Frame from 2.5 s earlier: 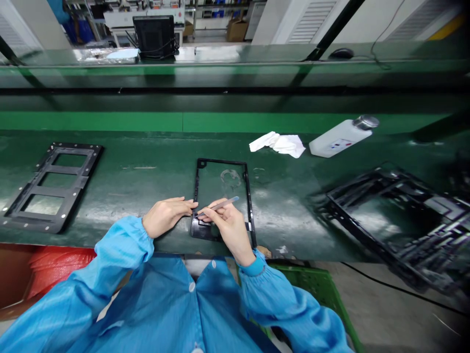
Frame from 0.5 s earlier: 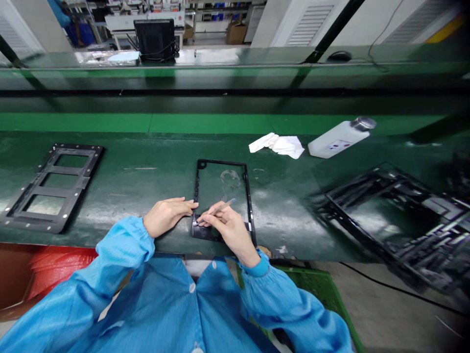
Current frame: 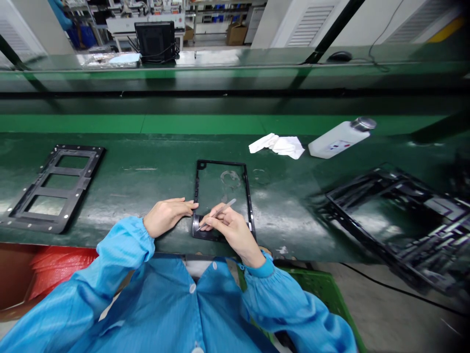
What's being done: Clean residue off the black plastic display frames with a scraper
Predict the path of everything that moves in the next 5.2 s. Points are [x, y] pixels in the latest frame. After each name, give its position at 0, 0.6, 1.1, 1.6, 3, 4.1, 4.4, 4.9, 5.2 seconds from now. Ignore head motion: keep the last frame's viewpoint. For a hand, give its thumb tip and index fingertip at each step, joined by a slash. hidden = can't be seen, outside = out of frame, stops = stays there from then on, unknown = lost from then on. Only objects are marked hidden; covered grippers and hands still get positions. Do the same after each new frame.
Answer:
black plastic display frame: [223, 200] [223, 200] [220, 198] [217, 196] [219, 194] [215, 195] [214, 194] [211, 194] [207, 194]
thin metal scraper: [218, 213] [220, 225] [234, 228] [250, 219] [226, 212] [212, 209] [218, 207] [208, 195] [179, 211]
left hand: [189, 213]/[193, 216] [188, 213]/[193, 216] [187, 210]/[191, 217] [187, 211]/[192, 217] [197, 218]/[197, 223] [184, 238]/[194, 236] [184, 237]/[193, 237] [176, 216]/[180, 220] [163, 207]/[167, 211]
right hand: [207, 216]/[210, 216] [212, 226]/[217, 225] [229, 227]/[233, 226] [249, 215]/[251, 219] [208, 214]/[212, 215] [199, 210]/[202, 210] [204, 207]/[209, 207] [210, 202]/[197, 201] [178, 208]/[174, 212]

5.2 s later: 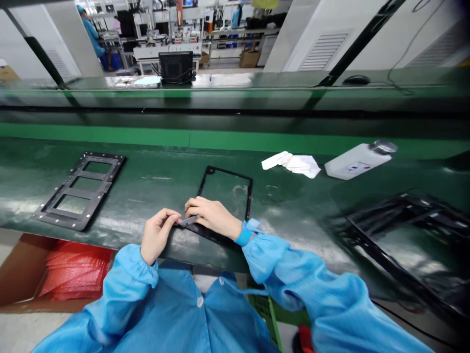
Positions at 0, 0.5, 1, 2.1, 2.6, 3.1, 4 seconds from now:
black plastic display frame: [220, 206] [227, 235] [228, 236] [231, 231] stops
thin metal scraper: [191, 220] [191, 200] [193, 200] [199, 193] stops
left hand: [177, 214]/[180, 218] [173, 195]/[177, 197] [167, 221]/[172, 226] [177, 201]/[179, 206] [189, 200]/[189, 201] [188, 202]/[188, 208] unknown
right hand: [190, 217]/[186, 220] [196, 197]/[193, 202] [191, 200]/[193, 204] [196, 194]/[199, 197] stops

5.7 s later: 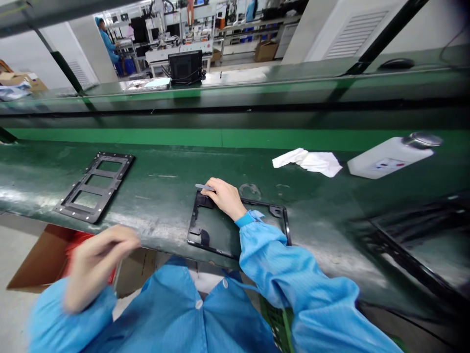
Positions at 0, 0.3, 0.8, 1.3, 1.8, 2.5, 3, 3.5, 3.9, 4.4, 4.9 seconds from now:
black plastic display frame: [239, 227] [240, 228] [251, 226] [235, 239] [238, 233] [230, 238] [230, 237] [228, 236] [229, 241] stops
thin metal scraper: [205, 187] [210, 184] [239, 157] [241, 182] [258, 180] [257, 187] [257, 188] [255, 183] [244, 187] [227, 196] [227, 196]
left hand: [156, 236]/[161, 235] [184, 220]/[182, 225] [177, 183]/[179, 188] [165, 187]/[167, 192] [147, 192]/[148, 193] [184, 182]/[180, 182] [177, 179]/[178, 180] [202, 193]/[202, 186] [208, 197]/[208, 194] stops
right hand: [204, 189]/[207, 193] [208, 186]/[211, 189] [233, 162]/[234, 164] [232, 183]/[232, 185] [245, 180]/[246, 180] [245, 188]/[246, 189] [245, 188]/[246, 188] [251, 184]/[250, 185] [237, 184]/[231, 189] [214, 195]/[215, 193] [213, 194]/[213, 194]

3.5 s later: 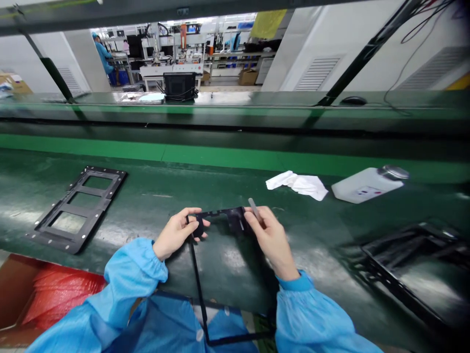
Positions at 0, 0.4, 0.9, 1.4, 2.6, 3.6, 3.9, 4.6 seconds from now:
black plastic display frame: [231, 271] [232, 278] [230, 277] [231, 279] [232, 277] [230, 283] [229, 282] [230, 278]
thin metal scraper: [255, 210] [247, 219] [228, 226] [228, 225] [271, 205] [269, 215] stops
left hand: [202, 220]/[200, 210] [208, 225]/[207, 220] [208, 227]/[209, 221] [209, 227]/[209, 221] [208, 222]/[207, 219] [197, 215]/[198, 220] [195, 211]/[195, 217] [169, 231]/[172, 240]
right hand: [251, 211]/[248, 211] [241, 215]/[233, 219] [215, 224]/[215, 221] [214, 222]/[213, 221] [255, 206]/[248, 206] [244, 219]/[243, 222] stops

